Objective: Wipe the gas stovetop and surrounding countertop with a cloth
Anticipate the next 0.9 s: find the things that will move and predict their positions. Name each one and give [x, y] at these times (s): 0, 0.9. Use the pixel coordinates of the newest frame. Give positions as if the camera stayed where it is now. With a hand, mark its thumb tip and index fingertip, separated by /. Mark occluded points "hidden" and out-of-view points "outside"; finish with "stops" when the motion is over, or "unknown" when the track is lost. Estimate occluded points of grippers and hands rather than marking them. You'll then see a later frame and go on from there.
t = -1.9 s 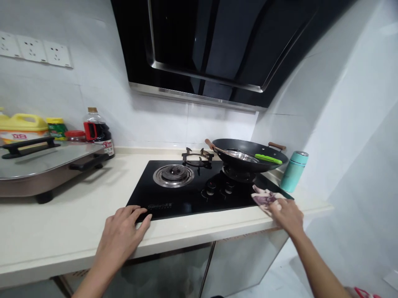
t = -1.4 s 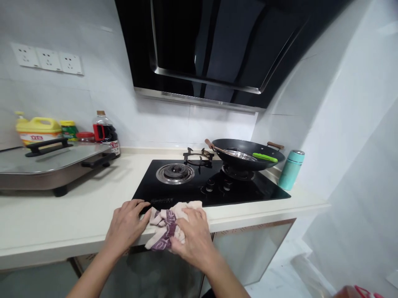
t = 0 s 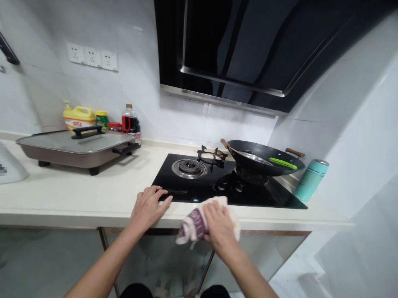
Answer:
cream cloth with purple stripe: [202, 222] [211, 226]
left hand: [169, 196]/[167, 194] [231, 250]/[224, 213]
right hand: [205, 236]/[202, 207] [250, 204]/[249, 200]

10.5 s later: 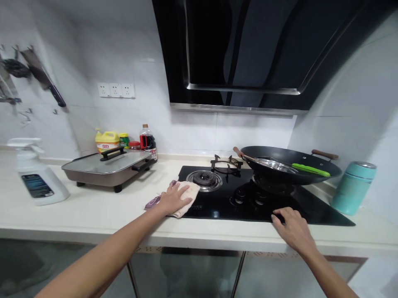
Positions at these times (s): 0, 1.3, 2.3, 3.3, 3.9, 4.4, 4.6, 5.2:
cream cloth with purple stripe: [177, 199] [229, 222] [269, 199] [250, 191] [245, 191] [231, 188] [225, 187] [195, 198]
left hand: [192, 198]/[190, 187] [171, 202]/[172, 199] [166, 204]/[167, 206] stops
right hand: [274, 215]/[274, 214] [227, 222]/[227, 218] [258, 187]/[252, 190] [245, 188]/[241, 188] [252, 204]/[245, 195] unknown

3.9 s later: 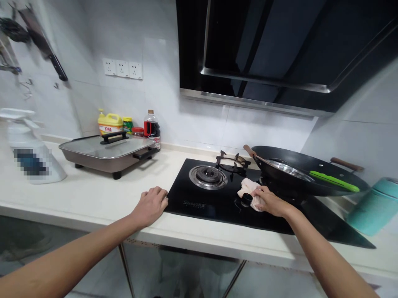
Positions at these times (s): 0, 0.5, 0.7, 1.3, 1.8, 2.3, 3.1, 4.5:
cream cloth with purple stripe: [251, 193] [237, 188] [230, 186] [197, 195] [274, 222] [301, 213] [195, 220] [286, 231]

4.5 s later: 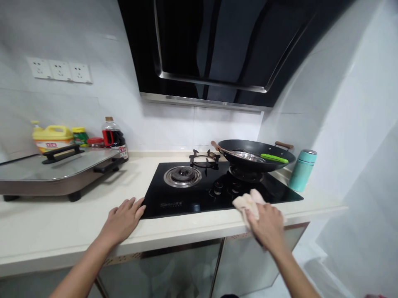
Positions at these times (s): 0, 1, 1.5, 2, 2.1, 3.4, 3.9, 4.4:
cream cloth with purple stripe: [250, 207] [191, 218] [211, 190] [212, 183] [208, 186] hidden [253, 217] [192, 210]
right hand: [248, 209]/[255, 206] [183, 202]/[187, 197] [205, 178]/[209, 176] [207, 178]/[213, 177] [204, 181]/[209, 180] unknown

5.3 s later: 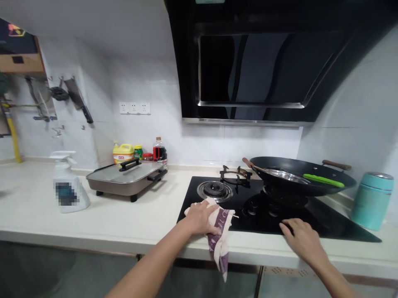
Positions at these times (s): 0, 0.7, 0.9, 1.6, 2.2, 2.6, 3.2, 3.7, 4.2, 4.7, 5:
cream cloth with purple stripe: [215, 228] [243, 222] [251, 230] [259, 241] [140, 240] [171, 243] [262, 246] [240, 244] [294, 249] [349, 261] [258, 259]
left hand: [221, 234]/[218, 207] [258, 226]/[248, 210] [279, 251]/[264, 227] [267, 268]/[268, 246] [136, 254]/[144, 220] [170, 259]/[173, 233] [259, 259]/[261, 240] [194, 226]/[201, 222] [189, 225]/[191, 219] [194, 222]/[193, 219] [195, 225]/[194, 221]
right hand: [284, 223]/[284, 223] [283, 225]/[282, 227] [286, 222]/[284, 224] [292, 220]/[286, 222] [285, 228]/[284, 225] [282, 228]/[283, 225] [242, 257]/[239, 230] [220, 259]/[218, 226] [281, 232]/[278, 221] [332, 235]/[341, 239] [236, 252]/[246, 235]

